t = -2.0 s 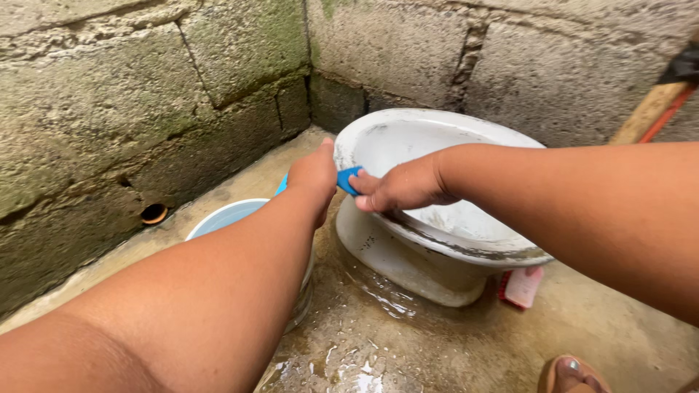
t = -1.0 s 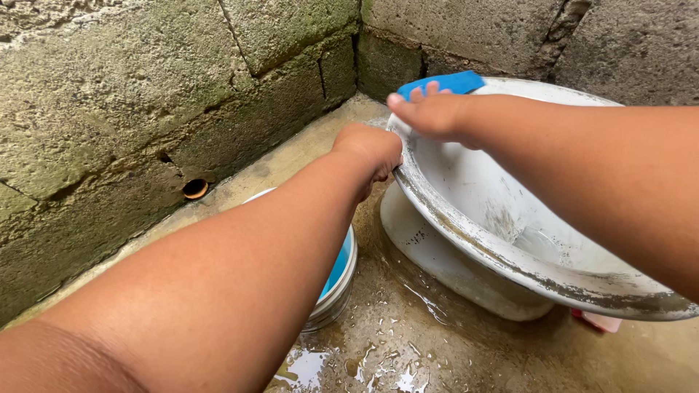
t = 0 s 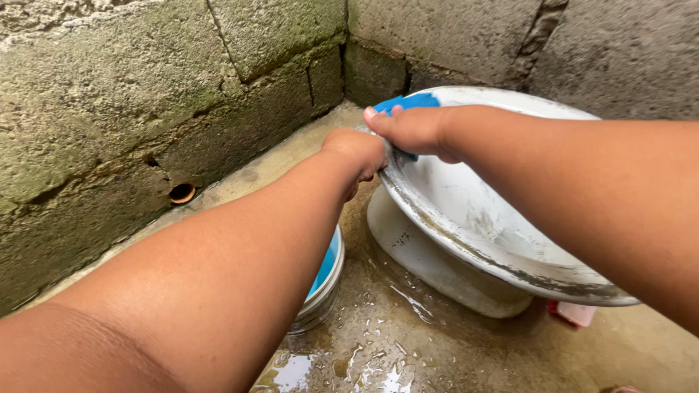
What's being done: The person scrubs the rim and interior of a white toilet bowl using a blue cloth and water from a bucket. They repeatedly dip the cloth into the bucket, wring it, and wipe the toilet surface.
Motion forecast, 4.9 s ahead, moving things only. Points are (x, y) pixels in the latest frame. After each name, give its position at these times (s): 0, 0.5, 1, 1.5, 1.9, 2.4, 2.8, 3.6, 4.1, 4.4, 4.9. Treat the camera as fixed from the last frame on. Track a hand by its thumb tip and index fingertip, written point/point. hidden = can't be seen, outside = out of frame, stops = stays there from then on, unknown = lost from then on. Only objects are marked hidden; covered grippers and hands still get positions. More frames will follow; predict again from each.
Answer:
blue cloth: (407, 105) (387, 173) (453, 224) (374, 234) (345, 263) (342, 268) (349, 318) (337, 298) (342, 304) (328, 300) (349, 293)
blue plastic water dipper: (324, 269) (324, 269) (324, 269) (324, 269) (324, 269) (286, 280) (293, 280) (262, 270) (262, 275) (259, 259) (269, 266)
white bucket with a dark label: (311, 273) (311, 273) (311, 273) (311, 273) (311, 273) (311, 273) (311, 273) (284, 267) (289, 266) (248, 256) (283, 261)
left hand: (390, 157)/(381, 159) (368, 174)/(366, 172) (341, 163)/(338, 167) (226, 228)/(211, 225) (252, 242)/(239, 219) (296, 250)/(282, 210) (284, 249)/(294, 236) (245, 259)/(249, 233) (248, 262)/(252, 240) (239, 254)/(247, 234) (236, 246)/(240, 240)
right hand: (366, 115)/(390, 116) (401, 207)/(393, 184) (449, 223)/(440, 212) (374, 197)/(362, 187) (339, 230)/(328, 222) (328, 234)/(319, 235) (327, 275)/(325, 293) (320, 262)/(323, 268) (331, 262)/(331, 266) (311, 244)/(314, 246) (332, 247)/(333, 249)

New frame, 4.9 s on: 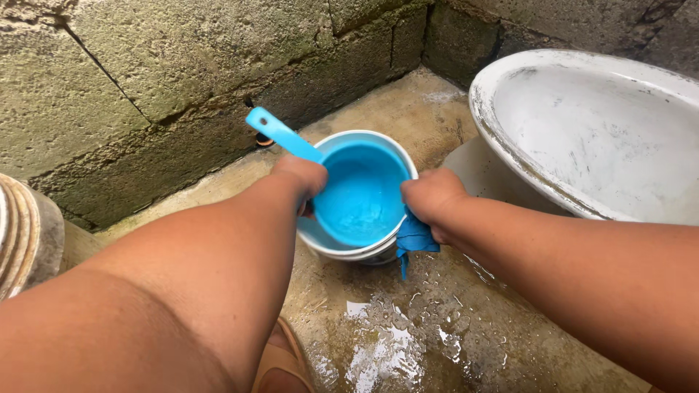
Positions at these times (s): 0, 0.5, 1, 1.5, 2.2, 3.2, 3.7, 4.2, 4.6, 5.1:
blue cloth: (416, 237) (445, 239) (424, 149) (510, 93) hidden (595, 65) (572, 63) (561, 91) (497, 161) (522, 169)
blue plastic water dipper: (356, 193) (350, 64) outside outside outside hidden outside (385, 155) (372, 189) (388, 207)
white bucket with a dark label: (356, 200) (377, 210) stops
left hand: (317, 179)/(318, 176) (313, 108)/(314, 107) outside outside outside outside outside (340, 133)/(345, 132) (334, 167)/(332, 165) (379, 171)/(374, 187)
right hand: (406, 192)/(404, 195) (416, 200)/(426, 208) (447, 107)/(425, 119) (539, 35)/(499, 40) (569, 21)/(534, 26) (601, 4)/(582, 23) (576, 13)/(576, 39) (568, 30)/(567, 73) (496, 154)/(476, 148) (544, 180)/(522, 157)

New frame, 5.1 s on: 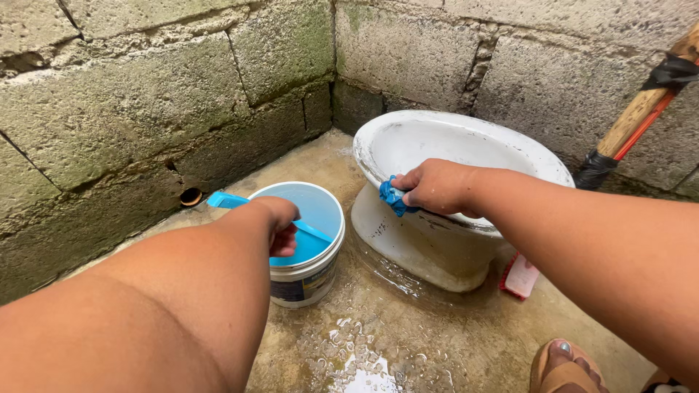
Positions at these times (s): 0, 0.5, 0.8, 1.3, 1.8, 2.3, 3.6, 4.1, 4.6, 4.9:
blue cloth: (394, 196) (467, 222) (459, 225) (432, 217) (522, 226) (394, 200) (391, 116) (481, 131) (520, 186) (521, 215)
blue plastic water dipper: (301, 242) (325, 236) stops
left hand: (296, 216)/(295, 230) (382, 158)/(376, 164) (378, 158)/(369, 159) (372, 174)/(365, 180) (362, 179)/(363, 185) (342, 177)/(345, 177) (327, 179)/(338, 168) (342, 142)/(347, 138) (348, 125)/(347, 124) (354, 142)/(349, 134)
right hand: (408, 202)/(395, 188) (460, 212)/(460, 213) (472, 222)/(473, 216) (445, 223)/(438, 214) (495, 228)/(505, 222) (405, 223)/(387, 199) (380, 126)/(388, 107) (478, 155)/(488, 126) (505, 193)/(524, 197) (473, 208)/(483, 241)

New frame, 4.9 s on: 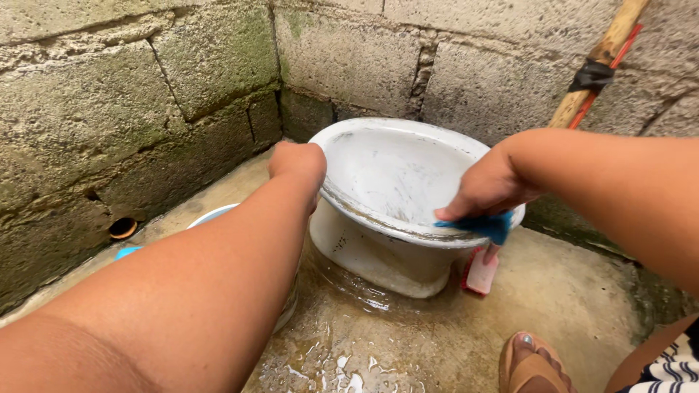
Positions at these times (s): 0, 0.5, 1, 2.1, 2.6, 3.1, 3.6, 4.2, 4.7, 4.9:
blue cloth: (481, 225) (435, 226) (398, 228) (423, 233) (374, 215) (337, 193) (420, 234) (329, 200) (305, 156) (297, 165)
left hand: (306, 159)/(301, 150) (318, 167)/(305, 160) (317, 172)/(307, 165) (426, 255)/(425, 223) (442, 246)/(411, 221) (372, 208)/(354, 191) (410, 186)/(400, 179) (281, 181)/(280, 190) (269, 179)/(271, 189) (266, 176)/(268, 187)
right hand: (434, 221)/(447, 252) (453, 239)/(446, 231) (408, 260)/(402, 232) (444, 175)/(446, 152) (434, 152)/(429, 148) (431, 153)/(430, 155) (426, 160)/(415, 165) (330, 230)/(327, 191) (297, 188)/(297, 167) (295, 160)/(298, 150)

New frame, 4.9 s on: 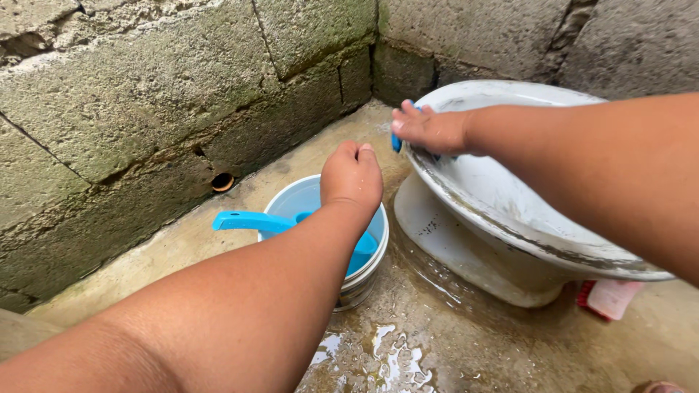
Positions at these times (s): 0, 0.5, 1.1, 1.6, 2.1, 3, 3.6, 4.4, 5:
blue cloth: (399, 133) (427, 106) (518, 92) (617, 129) (627, 163) (657, 268) (581, 242) (499, 215) (454, 191)
left hand: (366, 145)/(365, 156) (365, 146)/(364, 158) (366, 138)/(366, 153) (370, 132)/(372, 147) (398, 154)/(390, 165) (442, 161)/(430, 168) (469, 183)/(463, 181) (384, 185)/(382, 178) (325, 238)/(321, 231)
right hand: (398, 128)/(399, 115) (414, 120)/(424, 104) (501, 118)/(527, 78) (577, 161)/(633, 159) (598, 239)/(630, 234) (638, 271)/(623, 244) (576, 241)/(543, 220) (520, 256)/(499, 220) (466, 249)/(445, 193)

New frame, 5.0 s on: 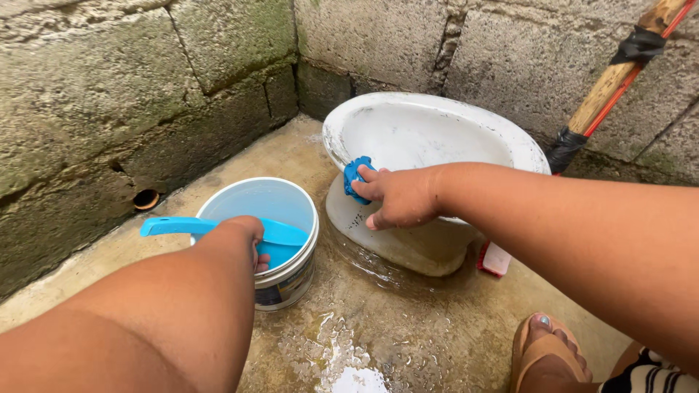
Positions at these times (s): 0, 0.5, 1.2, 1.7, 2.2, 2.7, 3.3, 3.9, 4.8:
blue cloth: (357, 179) (347, 173) (346, 172) (341, 169) (345, 166) (386, 165) (398, 150) (405, 152) (412, 133)
blue plastic water dipper: (273, 242) (274, 240) (274, 241) (267, 226) (270, 137) (363, 42) (441, 30) (449, 40) (434, 28)
left hand: (253, 242)/(250, 238) (257, 234)/(254, 234) (272, 249)/(270, 249) (246, 215)/(243, 222) (234, 122)/(227, 118) (330, 51)/(306, 35) (395, 27)/(374, 25) (404, 36)/(381, 35) (395, 22)/(375, 25)
right hand: (372, 227)/(352, 183) (360, 218)/(344, 181) (354, 219)/(342, 180) (353, 214)/(341, 176) (358, 195)/(348, 173) (389, 149)/(377, 144) (385, 107)/(392, 126) (405, 125)/(409, 132) (399, 106)/(402, 115)

